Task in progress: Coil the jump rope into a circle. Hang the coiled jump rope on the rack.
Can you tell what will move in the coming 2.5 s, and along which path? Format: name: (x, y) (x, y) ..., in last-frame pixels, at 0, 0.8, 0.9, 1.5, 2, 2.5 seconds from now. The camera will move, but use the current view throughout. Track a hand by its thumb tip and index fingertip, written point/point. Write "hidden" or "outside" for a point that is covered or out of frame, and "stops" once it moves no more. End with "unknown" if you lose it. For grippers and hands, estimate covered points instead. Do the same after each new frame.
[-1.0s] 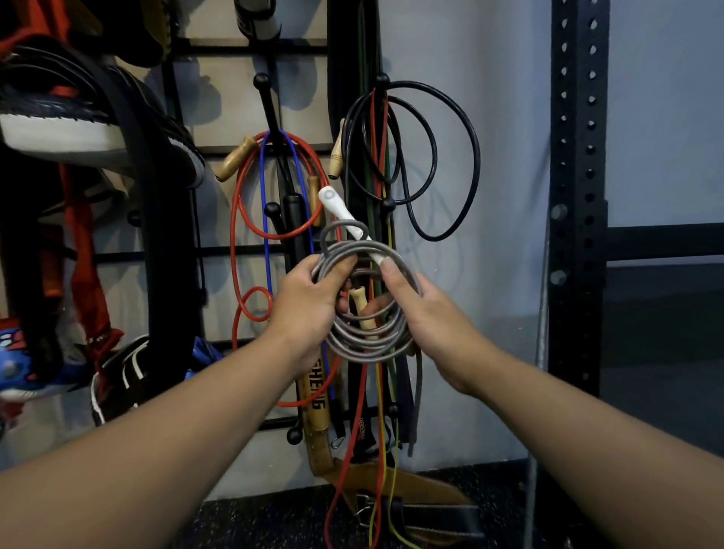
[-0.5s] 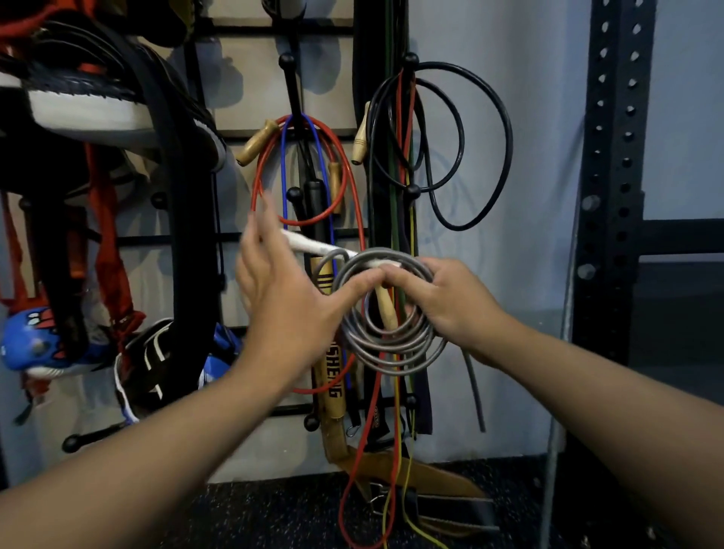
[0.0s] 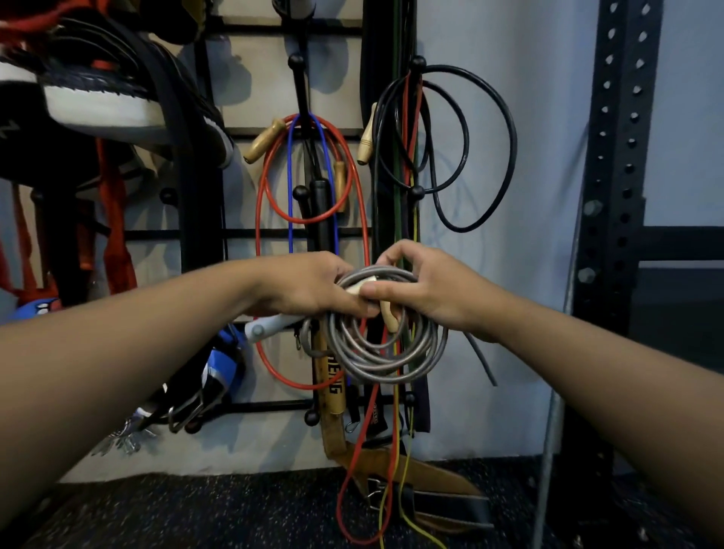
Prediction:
gray jump rope with white handle: (385, 324) (364, 252) (358, 196) outside (301, 9) (306, 103)
left hand: (376, 305)/(370, 308) (348, 231)/(356, 245) (341, 184)/(347, 194) outside outside/(284, 9) (290, 85)/(290, 99)
right hand: (365, 280)/(378, 275) (376, 234)/(370, 236) (372, 189)/(365, 187) outside outside/(307, 15) (318, 94)/(321, 113)

